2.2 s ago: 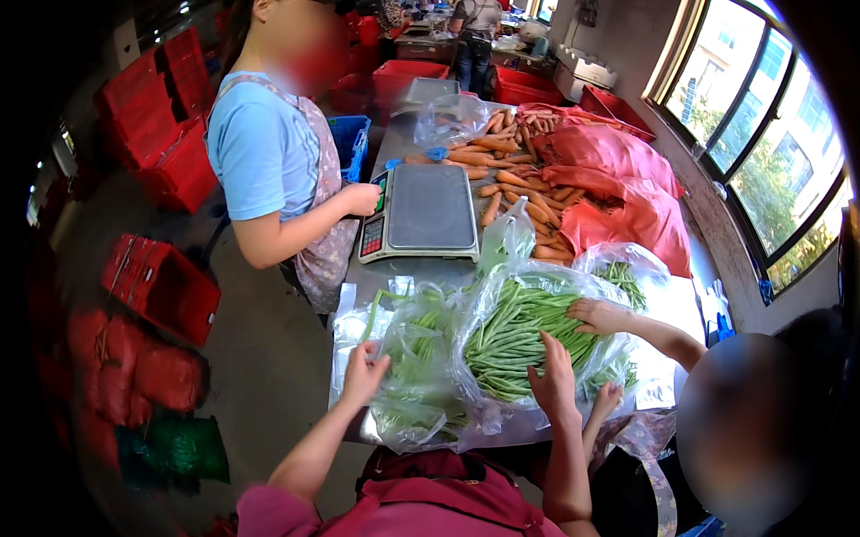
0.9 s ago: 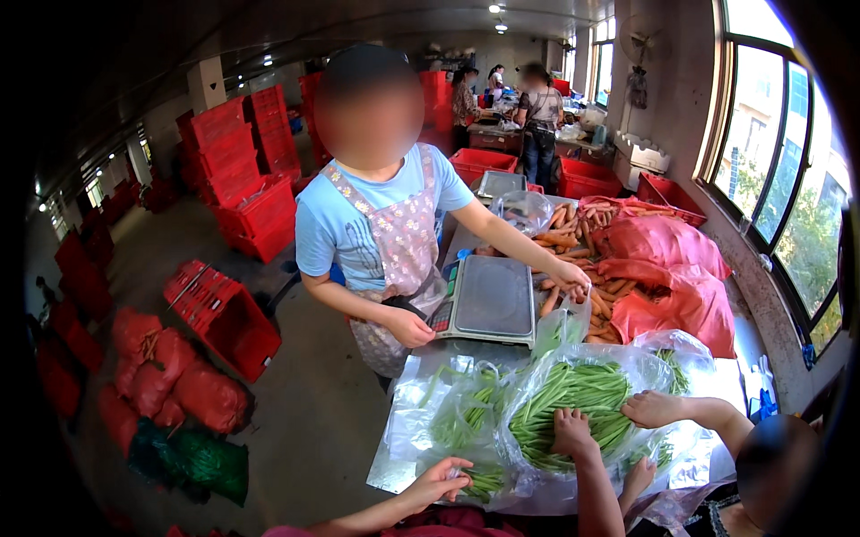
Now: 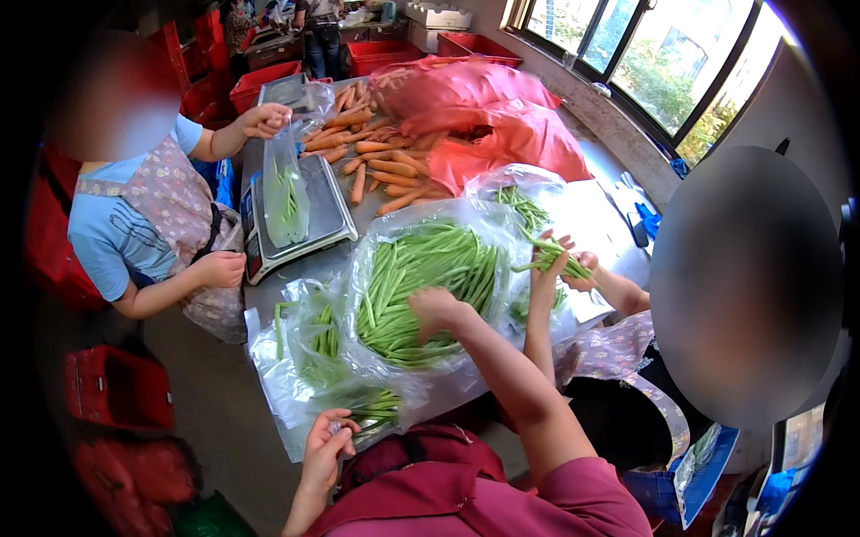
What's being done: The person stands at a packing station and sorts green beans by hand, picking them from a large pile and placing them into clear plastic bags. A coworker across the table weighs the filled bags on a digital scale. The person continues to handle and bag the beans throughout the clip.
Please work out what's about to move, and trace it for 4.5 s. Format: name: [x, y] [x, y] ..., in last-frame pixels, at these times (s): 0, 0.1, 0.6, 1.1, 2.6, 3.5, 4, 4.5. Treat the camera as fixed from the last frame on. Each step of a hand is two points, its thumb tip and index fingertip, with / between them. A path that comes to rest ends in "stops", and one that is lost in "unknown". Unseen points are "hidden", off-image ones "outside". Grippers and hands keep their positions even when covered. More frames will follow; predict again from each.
clear plastic bag of green beans: [376, 408] [377, 406] [375, 405] [373, 405] [359, 405] [347, 414] [362, 411] [376, 410]
bunch of green beans: hidden hidden [443, 276] [454, 291] [433, 325] [372, 406] stops
left hand: [348, 430]/[347, 412] [348, 428]/[347, 409] [343, 424]/[344, 408] [337, 417]/[338, 401] [292, 393]/[312, 377] [243, 407]/[283, 377] [295, 402]/[311, 383] [299, 405]/[319, 387]
right hand: [425, 338]/[416, 304] [427, 340]/[420, 308] [449, 307]/[447, 296] [450, 309]/[443, 313] [409, 371]/[396, 348] [410, 415]/[396, 385] [405, 415]/[391, 394] [426, 344]/[413, 311]

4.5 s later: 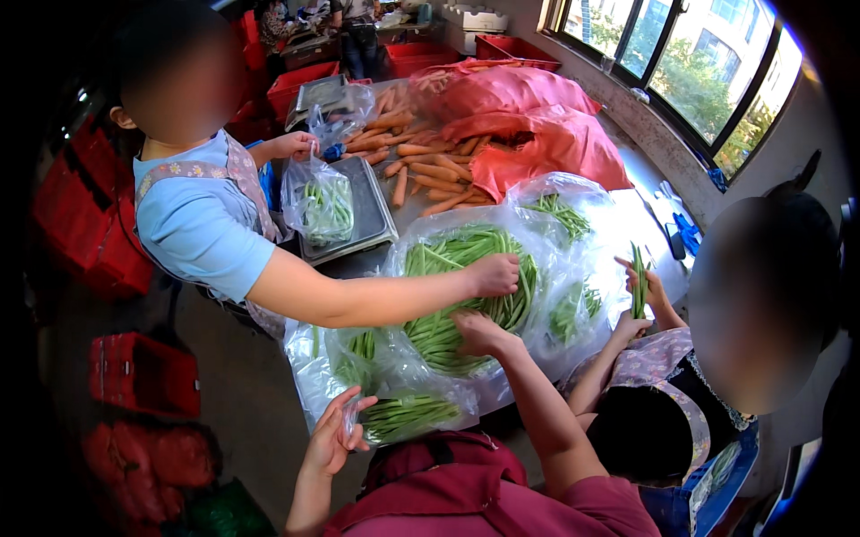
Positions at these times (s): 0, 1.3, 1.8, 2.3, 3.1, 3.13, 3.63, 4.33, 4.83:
clear plastic bag of green beans: [410, 413] [417, 413] [416, 414] [416, 413] [401, 417] [401, 415] [406, 418] [312, 294] [420, 158]
bunch of green beans: hidden [492, 284] [482, 285] [450, 294] [400, 414] [399, 412] [405, 415] hidden hidden
left hand: [335, 406]/[355, 389] [343, 401]/[365, 391] [342, 403]/[365, 394] [344, 402]/[368, 395] [310, 402]/[346, 386] [311, 402]/[347, 386] [317, 409]/[349, 394] [240, 54]/[311, 49] [392, 118]/[398, 124]
right hand: [463, 350]/[452, 317] [483, 288]/[474, 281] [477, 298]/[469, 288] [470, 303]/[469, 292] [421, 418]/[408, 398] [423, 420]/[411, 396] [453, 429]/[434, 393] [463, 429]/[457, 409] [498, 427]/[498, 409]

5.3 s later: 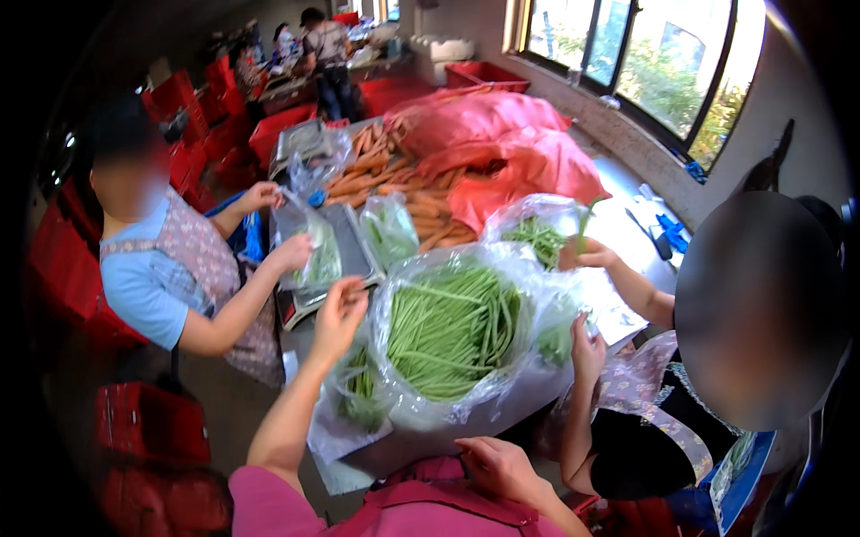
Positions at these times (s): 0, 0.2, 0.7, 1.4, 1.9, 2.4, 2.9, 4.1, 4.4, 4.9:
clear plastic bag: hidden [318, 401] [322, 407] [327, 419] [365, 444] [429, 445] [432, 435] [367, 471] [376, 461] [378, 468]
left hand: [362, 300]/[357, 281] [327, 409]/[312, 397] [333, 434]/[324, 430] [325, 422]/[328, 425] [405, 478]/[402, 478] [402, 458]/[410, 444] [398, 455]/[399, 442] [299, 457]/[301, 449] [319, 463]/[313, 453] [320, 473]/[317, 464]
right hand: [471, 459]/[463, 443] [453, 468]/[441, 452] [403, 486]/[390, 473] [409, 484]/[401, 472] [395, 442]/[391, 445] [448, 427]/[449, 414] [477, 415]/[493, 393] [422, 465]/[412, 443] [446, 370]/[446, 359] [429, 350]/[392, 305]

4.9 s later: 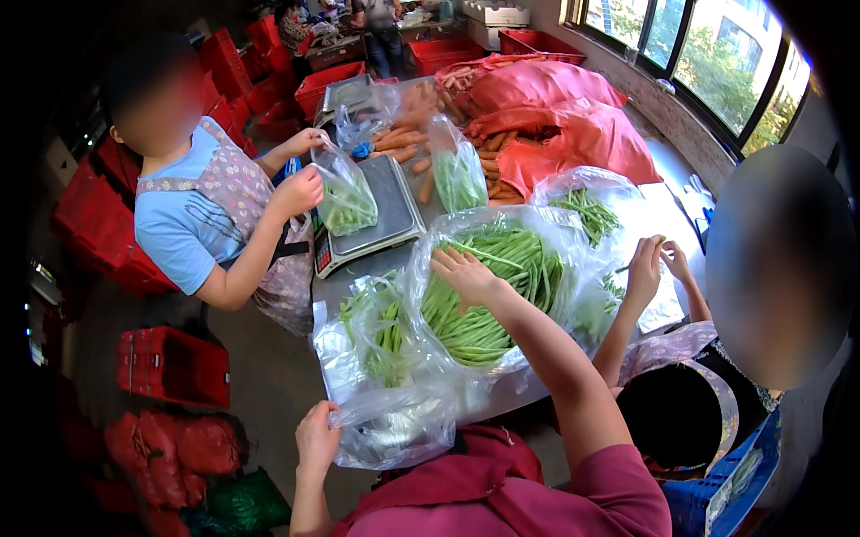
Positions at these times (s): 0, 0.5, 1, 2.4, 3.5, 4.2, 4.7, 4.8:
clear plastic bag: [395, 423] [398, 425] [401, 423] [410, 419] [409, 418] [412, 417] stops
bunch of green beans: hidden hidden hidden [469, 294] [497, 284] [493, 292] [497, 279] [501, 274]
left hand: [335, 422]/[334, 412] [342, 424]/[339, 413] [347, 424]/[345, 413] [360, 421]/[359, 407] [360, 416]/[358, 405] [364, 416]/[362, 404] [376, 416]/[369, 404] [381, 417]/[375, 403]
right hand: [463, 308]/[432, 258] [461, 302]/[429, 254] [458, 300]/[433, 258] [467, 309]/[447, 282] [491, 302]/[489, 282] [508, 286]/[474, 283] [495, 281]/[476, 268] [498, 281]/[480, 265]

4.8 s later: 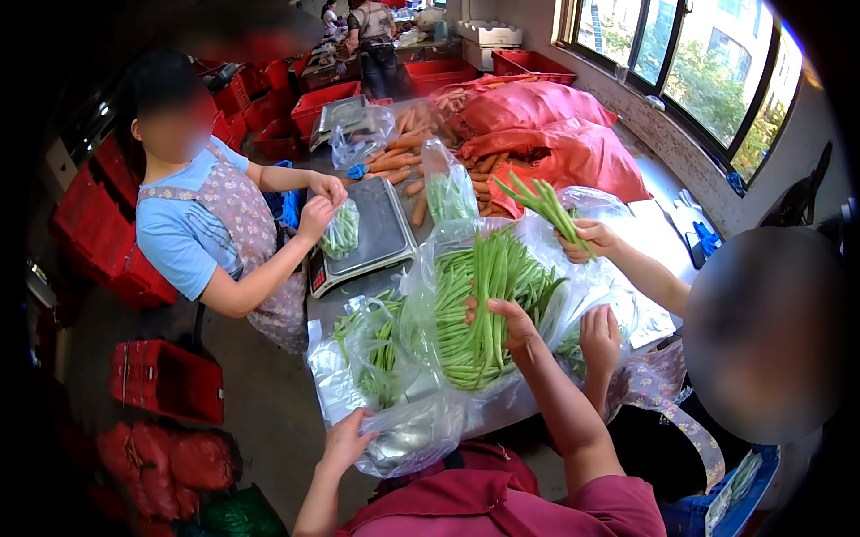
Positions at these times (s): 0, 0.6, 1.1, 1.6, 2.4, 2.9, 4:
bunch of green beans: [492, 295] [488, 302] [391, 439] [409, 423] [419, 430] stops
left hand: [376, 434]/[370, 420] [380, 420]/[375, 413] [364, 422]/[367, 423] [347, 442]/[352, 431] [351, 426]/[360, 418] [365, 427]/[372, 419] [367, 431]/[372, 422]
right hand: [489, 302]/[472, 287] [448, 367]/[439, 321] [412, 436]/[395, 419] [441, 423]/[409, 387] [434, 405]/[427, 385] [416, 367]/[401, 343] [488, 341]/[488, 337]

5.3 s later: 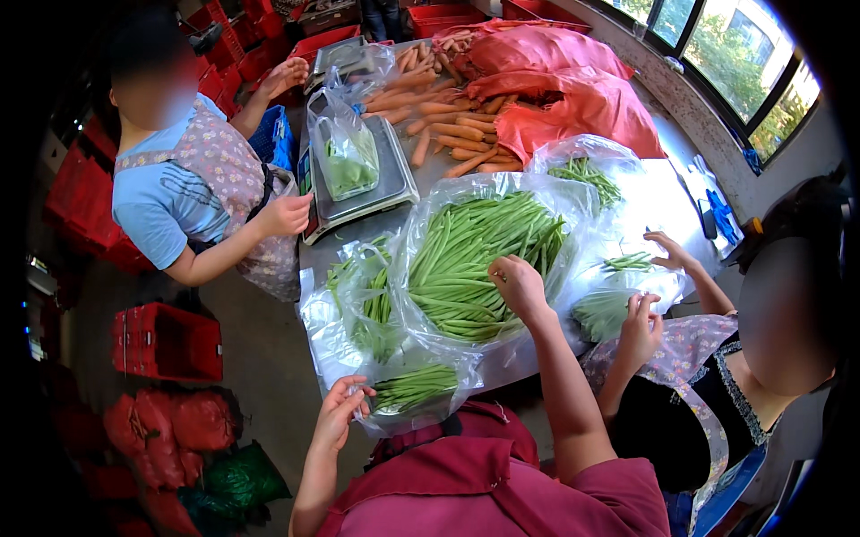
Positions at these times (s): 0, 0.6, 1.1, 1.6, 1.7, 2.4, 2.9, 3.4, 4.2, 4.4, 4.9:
clear plastic bag: [419, 391] [418, 390] [419, 389] [412, 392] [410, 393] [399, 397] stops
single green bean pod: hidden hidden hidden [453, 338] [464, 331] [446, 371] [351, 349] [329, 352] [318, 358] stops
clear plastic bag of green beans: [607, 309] [607, 309] [607, 309] [607, 309] [607, 309] [364, 308] [382, 293] [365, 287] [315, 298] stops
left hand: [360, 394]/[364, 380] [360, 393]/[363, 379] [362, 396]/[361, 380] [383, 430]/[388, 413] [371, 414]/[378, 398] [335, 328]/[326, 318] [369, 328]/[360, 307] [348, 322]/[346, 309] [337, 380]/[337, 366] [335, 379]/[337, 366] [325, 372]/[338, 362]
right hand: [497, 275]/[496, 273] [480, 285]/[478, 279] [499, 307]/[500, 292] [483, 358]/[491, 348] [502, 353]/[510, 340] [503, 385]/[507, 371] [415, 380]/[410, 362] [396, 389]/[391, 368] [391, 400]/[388, 378] stops

